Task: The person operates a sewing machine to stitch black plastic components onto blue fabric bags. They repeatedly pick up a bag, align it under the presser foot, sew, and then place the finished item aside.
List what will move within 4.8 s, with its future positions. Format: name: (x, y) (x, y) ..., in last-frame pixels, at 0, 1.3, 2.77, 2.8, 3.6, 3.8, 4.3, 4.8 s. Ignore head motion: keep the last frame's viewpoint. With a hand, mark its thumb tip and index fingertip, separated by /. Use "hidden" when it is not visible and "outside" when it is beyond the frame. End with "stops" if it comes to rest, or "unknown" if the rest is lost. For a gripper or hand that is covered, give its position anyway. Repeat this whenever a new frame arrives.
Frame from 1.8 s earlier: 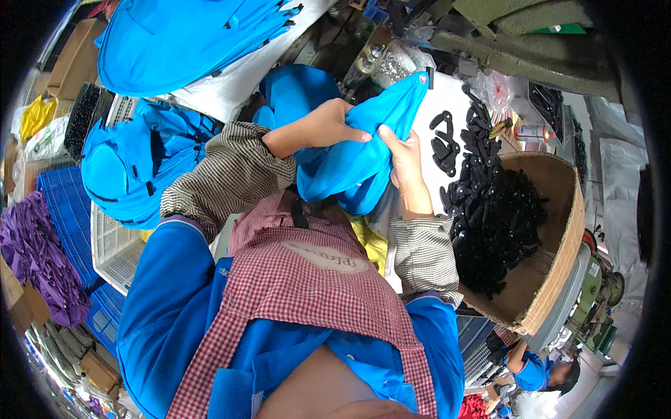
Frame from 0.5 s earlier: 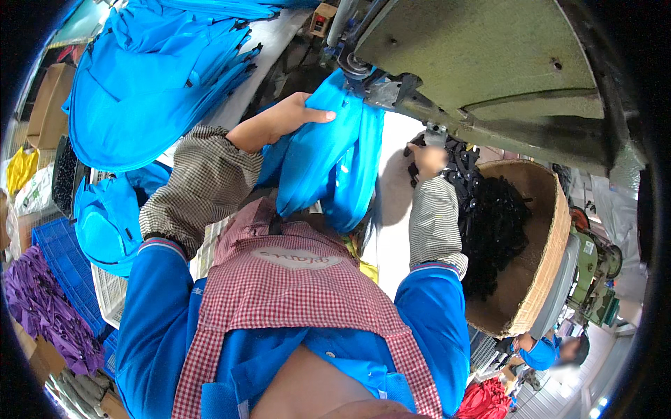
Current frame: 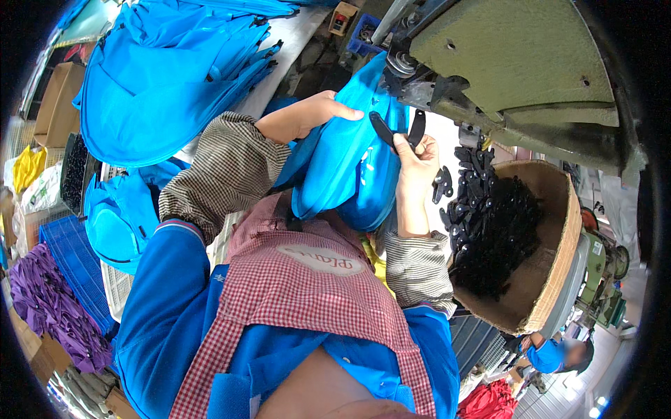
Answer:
blue fabric canopy: (351, 152) (339, 141) (344, 136) (345, 136) (343, 144) (339, 138) (342, 148) (100, 324)
black plastic hinge: (399, 136) (327, 174) (348, 144) (350, 140) (361, 134) (357, 134) (355, 135) hidden
left hand: (363, 116)/(362, 116) (340, 132)/(350, 124) (369, 106)/(373, 99) (371, 101)/(375, 95) (360, 93)/(367, 95) (353, 115)/(355, 105) (351, 110)/(356, 104) unknown
right hand: (400, 137)/(419, 128) (385, 108)/(387, 108) (379, 137)/(371, 142) (381, 133)/(372, 135) (381, 107)/(391, 111) (375, 112)/(385, 122) (370, 107)/(369, 101) (394, 97)/(395, 99)

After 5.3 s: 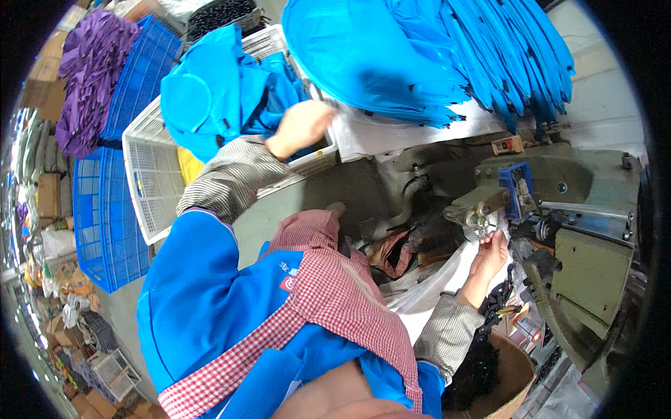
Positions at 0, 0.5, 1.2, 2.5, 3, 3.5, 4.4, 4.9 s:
blue fabric canopy: (362, 58) (260, 25) (399, 247) (448, 238) (446, 240) (448, 238) (430, 238) (420, 226)
black plastic hinge: (457, 299) (457, 299) (457, 299) (453, 296) (464, 297) (469, 245) (402, 255) (393, 242)
left hand: (329, 124)/(334, 112) (207, 5)/outside (411, 246)/(415, 233) (467, 220)/(463, 222) (468, 222)/(466, 226) (472, 221)/(471, 230) (407, 266)/(415, 260) (414, 239)/(413, 228)
right hand: (498, 231)/(496, 230) (498, 219)/(495, 217) (439, 252)/(449, 244) (461, 277)/(470, 272) (467, 295)/(468, 298) (472, 248)/(469, 251) (487, 228)/(484, 226) (492, 226)/(492, 224)

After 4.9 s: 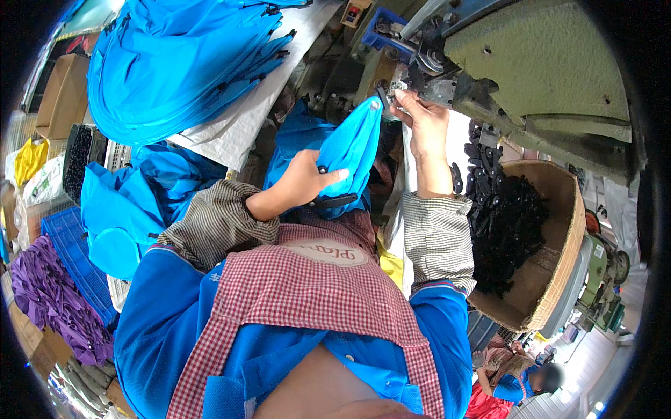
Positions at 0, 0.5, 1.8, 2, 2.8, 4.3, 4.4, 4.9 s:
blue fabric canopy: (341, 157) (364, 140) (363, 132) (367, 141) (338, 139) (378, 199) (375, 190) (364, 138)
black plastic hinge: (330, 195) (336, 157) (379, 125) (374, 123) (331, 174) hidden hidden hidden
left hand: (344, 176)/(337, 165) (374, 119)/(367, 110) (384, 127)/(388, 127) (379, 124)/(383, 121) (340, 176)/(340, 144) (384, 195)/(383, 173) (388, 184)/(387, 163) (387, 102)/(387, 103)
right hand: (401, 94)/(400, 92) (399, 136)/(385, 129) (397, 116)/(391, 133) (406, 113)/(409, 121) (405, 97)/(401, 97) (394, 173)/(391, 160) (395, 163)/(392, 151) (400, 88)/(399, 81)

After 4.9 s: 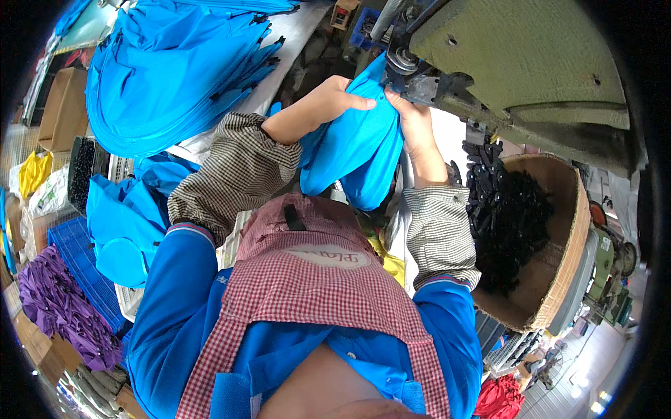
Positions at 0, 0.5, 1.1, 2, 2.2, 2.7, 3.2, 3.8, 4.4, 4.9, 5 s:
blue fabric canopy: (356, 141) (356, 146) (349, 154) (346, 153) (348, 139) (341, 134) (349, 134) (347, 134) (355, 140) (289, 137) (221, 192)
black plastic hinge: (454, 173) (448, 170) (388, 146) (389, 132) (360, 155) (339, 159) (349, 149) (366, 133) (367, 130) (286, 157) (149, 186)
left hand: (377, 104)/(377, 105) (363, 112)/(358, 113) (367, 112)/(367, 117) (366, 109)/(367, 112) (352, 123)/(363, 117) (338, 113)/(356, 118) (373, 108)/(377, 103) (374, 91)/(378, 95) (364, 113)/(370, 107) (266, 145)/(269, 134) (137, 166)/(146, 156)
right hand: (389, 89)/(389, 82) (442, 170)/(449, 159) (397, 141)/(412, 115) (389, 104)/(390, 95) (394, 102)/(394, 96) (395, 107)/(389, 105) (382, 140)/(375, 140) (382, 126)/(378, 141) (402, 109)/(405, 114) (405, 102)/(407, 96) (407, 98)/(410, 95)

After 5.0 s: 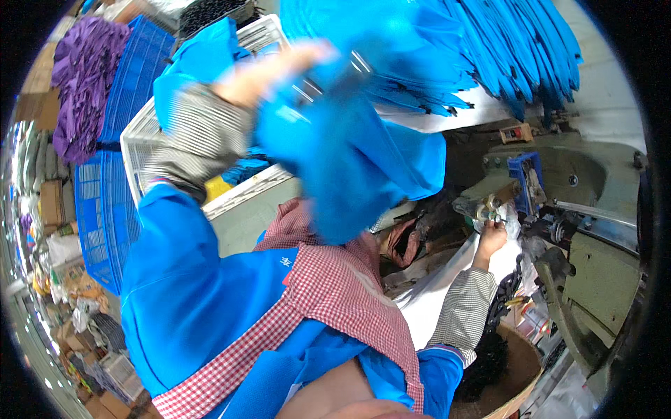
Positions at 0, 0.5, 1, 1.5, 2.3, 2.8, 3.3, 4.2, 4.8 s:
blue fabric canopy: (351, 152) (148, 98) (227, 87) stops
blue fabric canopy: (388, 42) (388, 42) (373, 32) (262, 109) (448, 258) (455, 235) (463, 233) stops
black plastic hinge: (465, 305) (465, 305) (465, 305) (465, 305) (465, 305) (465, 305) (465, 305) (481, 235) (474, 225)
left hand: (334, 59)/(340, 61) (219, 143)/(224, 110) (381, 61)/(389, 54) (95, 71)/(111, 58) (448, 262)/(449, 252) (492, 223)/(488, 225) (476, 214)/(474, 213) (480, 213)/(478, 222) (486, 222)/(485, 226)
right hand: (490, 223)/(493, 223) (501, 213)/(499, 214) (509, 221)/(507, 219) (510, 233)/(503, 226) (472, 254)/(485, 245) (507, 217)/(514, 214) (493, 243)/(485, 224) (491, 243)/(497, 241) (477, 219)/(476, 217)

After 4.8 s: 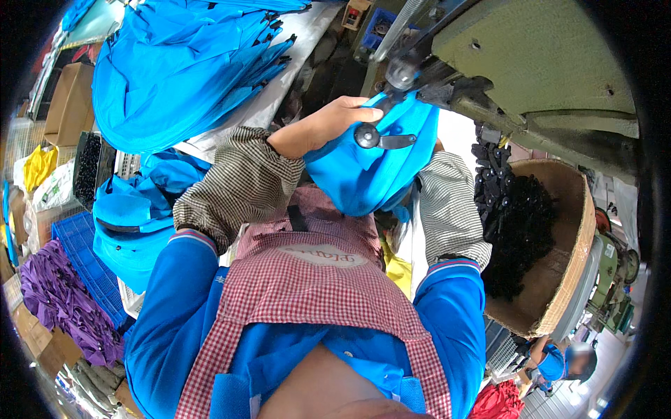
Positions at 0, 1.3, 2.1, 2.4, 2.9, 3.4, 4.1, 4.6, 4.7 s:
blue fabric canopy: (372, 157) (355, 146) (379, 134) (371, 128) (370, 129) (377, 133) (353, 142) (327, 164) (325, 168)
black plastic hinge: (375, 134) (328, 178) (359, 131) (363, 136) (384, 131) (374, 128) (349, 175) (325, 190) (324, 193)
left hand: (384, 120)/(392, 121) (361, 128)/(362, 124) (392, 93)/(393, 88) (391, 91)/(392, 89) (386, 139)/(393, 131) (376, 131)/(381, 122) (356, 177)/(357, 147) (332, 195)/(327, 162) (329, 193)/(326, 163)
right hand: (399, 112)/(397, 110) (390, 142)/(384, 135) (421, 107)/(414, 107) (396, 130)/(386, 145) (402, 108)/(401, 128) (415, 100)/(416, 97) (405, 104)/(408, 97) (404, 95)/(407, 94) (408, 89)/(406, 89)

